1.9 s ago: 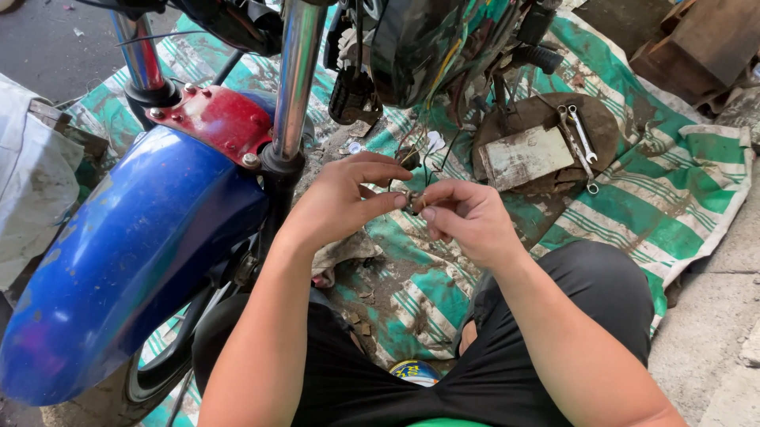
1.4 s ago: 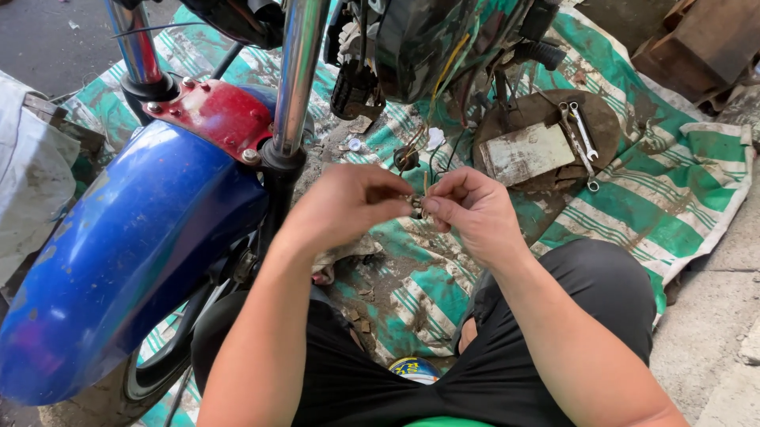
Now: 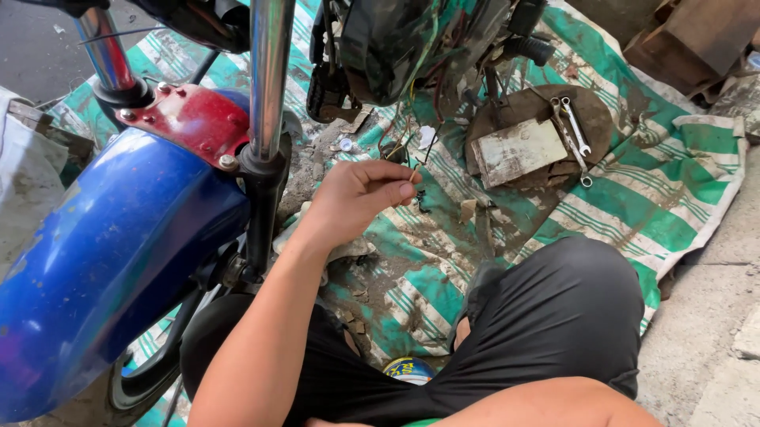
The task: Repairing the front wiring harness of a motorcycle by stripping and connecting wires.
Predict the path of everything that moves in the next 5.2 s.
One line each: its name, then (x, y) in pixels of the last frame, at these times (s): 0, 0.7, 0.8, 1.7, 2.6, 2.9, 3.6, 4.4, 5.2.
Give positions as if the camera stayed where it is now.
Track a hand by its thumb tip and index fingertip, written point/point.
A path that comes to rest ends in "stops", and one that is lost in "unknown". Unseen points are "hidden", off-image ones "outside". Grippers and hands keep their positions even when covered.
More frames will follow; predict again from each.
orange-handled wire stripper: hidden hidden hidden (592, 160) (478, 223) (474, 224) stops
short thin wire with metal connector: (412, 177) (396, 196) (395, 195) (440, 193) (441, 185) (445, 191) stops
left hand: (408, 189)/(415, 179) (389, 208)/(398, 201) (386, 205)/(396, 197) (432, 214)/(441, 192) (432, 199)/(435, 188) (427, 201)/(436, 192) (428, 204)/(433, 197) stops

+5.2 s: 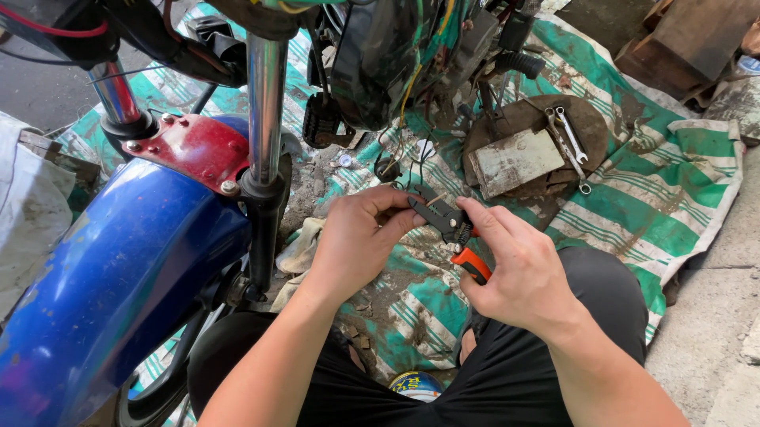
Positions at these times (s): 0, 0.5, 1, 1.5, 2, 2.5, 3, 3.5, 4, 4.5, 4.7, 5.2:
orange-handled wire stripper: (458, 230) (458, 231) (457, 230) (457, 230) (460, 229) (459, 231) (459, 232) (468, 226) (474, 219) (467, 218) stops
short thin wire with metal connector: (430, 202) (430, 204) (431, 204) (431, 204) (434, 201) (432, 204) (432, 205) (426, 206) (428, 200) (420, 205) (417, 211) (407, 225)
left hand: (414, 215)/(419, 209) (413, 217)/(418, 212) (413, 215)/(417, 212) (413, 216)/(417, 212) (417, 217)/(421, 210) (412, 213)/(422, 209) (410, 215)/(421, 212) (415, 211)/(425, 209) (421, 213)/(419, 178) (436, 230)/(429, 201) (443, 223)/(424, 207) (443, 215)/(426, 217)
right hand: (471, 272)/(457, 197) (471, 273)/(456, 197) (472, 269)/(458, 197) (472, 267)/(458, 198) (473, 262)/(461, 198) (467, 267)/(458, 198) (468, 266)/(457, 200) (473, 259)/(464, 196) (474, 258)/(471, 198) (473, 256)/(464, 200) (475, 255)/(462, 197) (480, 260)/(460, 199)

